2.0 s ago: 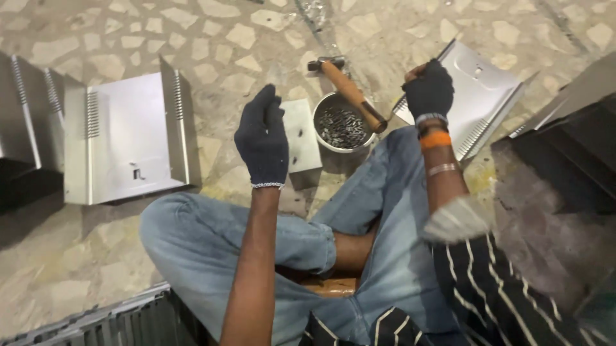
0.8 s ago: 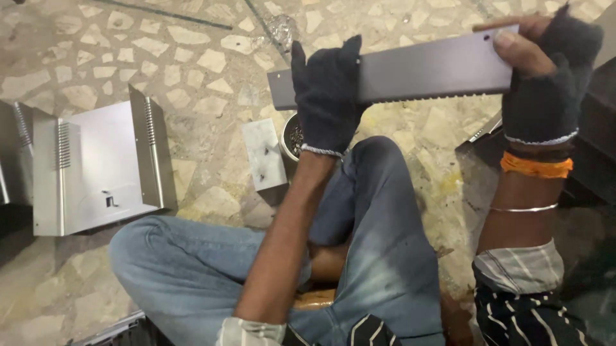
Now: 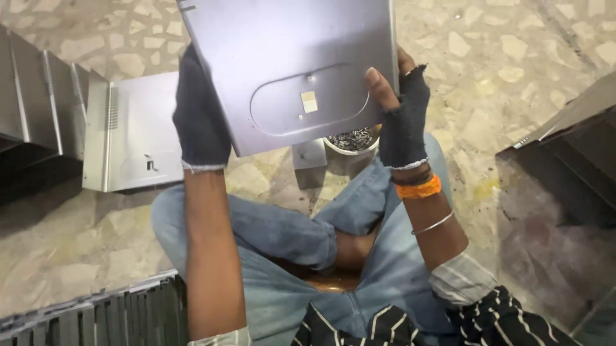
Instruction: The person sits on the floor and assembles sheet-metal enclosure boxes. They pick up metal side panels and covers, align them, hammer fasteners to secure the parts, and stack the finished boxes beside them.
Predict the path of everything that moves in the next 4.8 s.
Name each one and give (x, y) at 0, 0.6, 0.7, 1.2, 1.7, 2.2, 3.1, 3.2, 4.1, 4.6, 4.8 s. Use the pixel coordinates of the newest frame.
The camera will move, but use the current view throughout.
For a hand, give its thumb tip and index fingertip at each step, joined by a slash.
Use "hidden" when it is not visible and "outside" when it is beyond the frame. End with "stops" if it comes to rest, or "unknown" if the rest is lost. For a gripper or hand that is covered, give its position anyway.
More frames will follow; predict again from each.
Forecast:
vented sheet-metal cover: (294, 53) (283, 96) (287, 100) (293, 104) (294, 103) (294, 103) stops
left hand: (199, 62)/(210, 37) (248, 143)/(241, 117) (250, 148)/(242, 119) (255, 146)/(246, 122) (256, 146)/(245, 122) (258, 147)/(247, 121) (258, 146)/(251, 121) stops
right hand: (368, 73)/(384, 40) (342, 147)/(350, 110) (345, 152)/(353, 116) (346, 157)/(356, 123) (347, 155)/(356, 122) stops

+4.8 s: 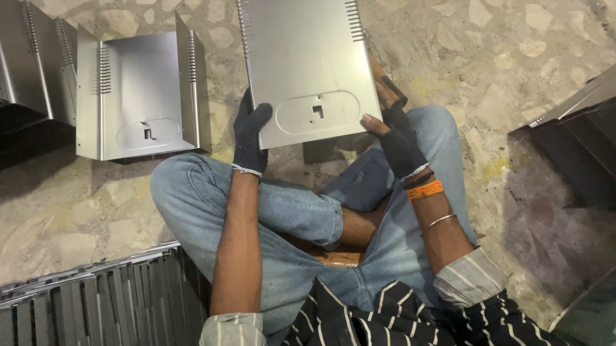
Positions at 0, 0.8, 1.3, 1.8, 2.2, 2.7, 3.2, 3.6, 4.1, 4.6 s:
wooden-handled hammer: hidden hidden (378, 59) (421, 72) (370, 105) (369, 108) (358, 130) (488, 69) (458, 65) (368, 134)
right hand: (364, 118)/(373, 84) (370, 112)/(376, 86) (376, 67)/(385, 62) (405, 118)/(407, 94) (364, 135)/(389, 120) (359, 135)/(380, 113) (352, 157)/(372, 139) (391, 133)/(415, 105) (405, 100)/(426, 71) (358, 157)/(373, 140)

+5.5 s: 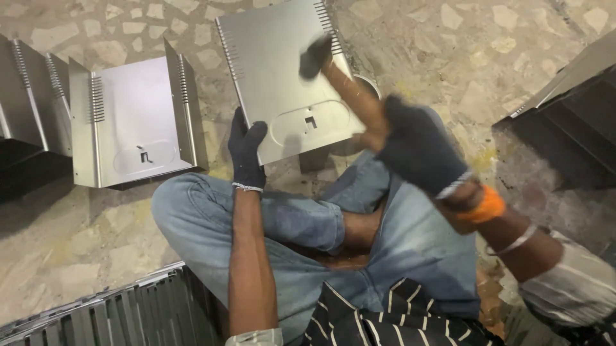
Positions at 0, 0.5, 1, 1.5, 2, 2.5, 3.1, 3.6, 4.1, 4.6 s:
vented sheet-metal cover: (287, 77) (286, 76) (292, 77) (289, 78) (288, 75) (287, 80) (121, 63) (115, 113) (116, 122) (116, 122)
wooden-handled hammer: (368, 111) (361, 145) (439, 80) (393, 98) hidden hidden (330, 79) stops
left hand: (262, 124)/(250, 102) (263, 124)/(250, 103) (263, 125)/(248, 106) (261, 128)/(246, 108) (258, 126)/(245, 105) (252, 127)/(244, 107) (72, 107)/(67, 94) (138, 148)/(98, 136) (244, 106)/(228, 91) (283, 111)/(277, 95)
right hand: (358, 136)/(382, 120) (360, 142)/(382, 117) (374, 136)/(393, 127) (376, 97)/(387, 100) (342, 76)/(343, 67) (336, 95)/(339, 81) (178, 89)/(192, 75) (171, 158)/(177, 125) (257, 118)/(251, 101) (291, 109)/(295, 85)

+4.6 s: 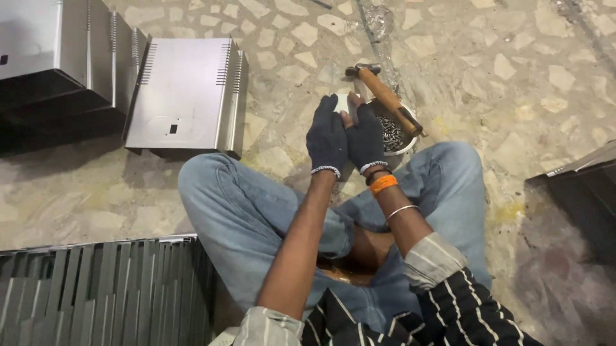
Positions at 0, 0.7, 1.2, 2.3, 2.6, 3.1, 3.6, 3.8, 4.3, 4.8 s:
left hand: (336, 114)/(334, 99) (338, 108)/(334, 94) (334, 110)/(331, 98) (328, 114)/(328, 103) (327, 115)/(325, 105) (327, 112)/(324, 103) (333, 115)/(321, 99) (332, 116)/(321, 101) (314, 137)/(318, 130) (317, 132)/(314, 123)
right hand: (344, 114)/(352, 93) (344, 108)/(354, 88) (342, 110)/(351, 91) (341, 116)/(352, 94) (340, 115)/(350, 93) (344, 117)/(356, 96) (370, 140)/(368, 133) (370, 141)/(369, 137) (371, 137)/(367, 135) (347, 133)/(352, 126)

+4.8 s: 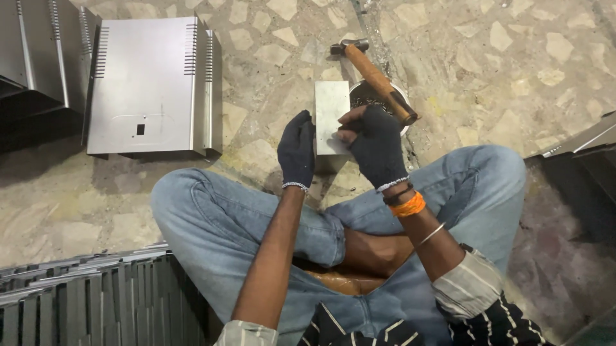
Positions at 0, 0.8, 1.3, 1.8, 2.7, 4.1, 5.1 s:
small metal rivet: (339, 128) (324, 138) (326, 140) (326, 140) (326, 140) (338, 139) (330, 133)
left hand: (307, 125)/(304, 115) (350, 149)/(316, 113) (356, 153)/(318, 113) (324, 149)/(308, 114) (291, 129)/(299, 117) (349, 165)/(330, 125) (576, 185)/(605, 165)
right hand: (342, 131)/(347, 123) (332, 139)/(329, 133) (347, 131)/(345, 121) (355, 132)/(359, 129) (346, 119)/(348, 114) (341, 167)/(348, 141) outside

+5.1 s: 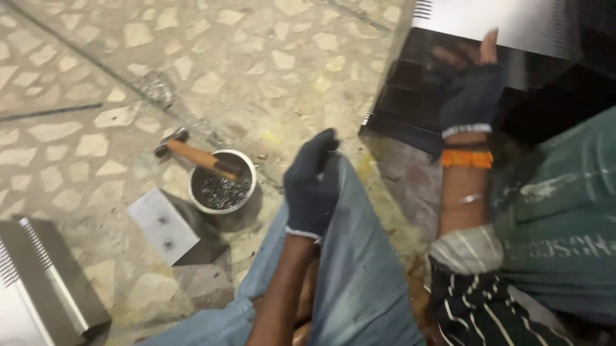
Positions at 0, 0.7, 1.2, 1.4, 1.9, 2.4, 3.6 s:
vented sheet-metal cover: (491, 17) (476, 6) (402, 73) (335, 90) (174, 101) (167, 90) (122, 197)
left hand: (327, 154)/(326, 132) (390, 33)/(386, 35) (296, 142)/(311, 111) (238, 140)/(240, 124) (154, 188)/(97, 156) (131, 163)/(40, 165) (123, 269)/(114, 245)
right hand: (494, 34)/(459, 41) (460, 127)/(449, 125) (460, 131)/(452, 110) (388, 158)/(382, 135) (236, 165)/(257, 112) (249, 95)/(245, 71) (206, 215)/(202, 187)

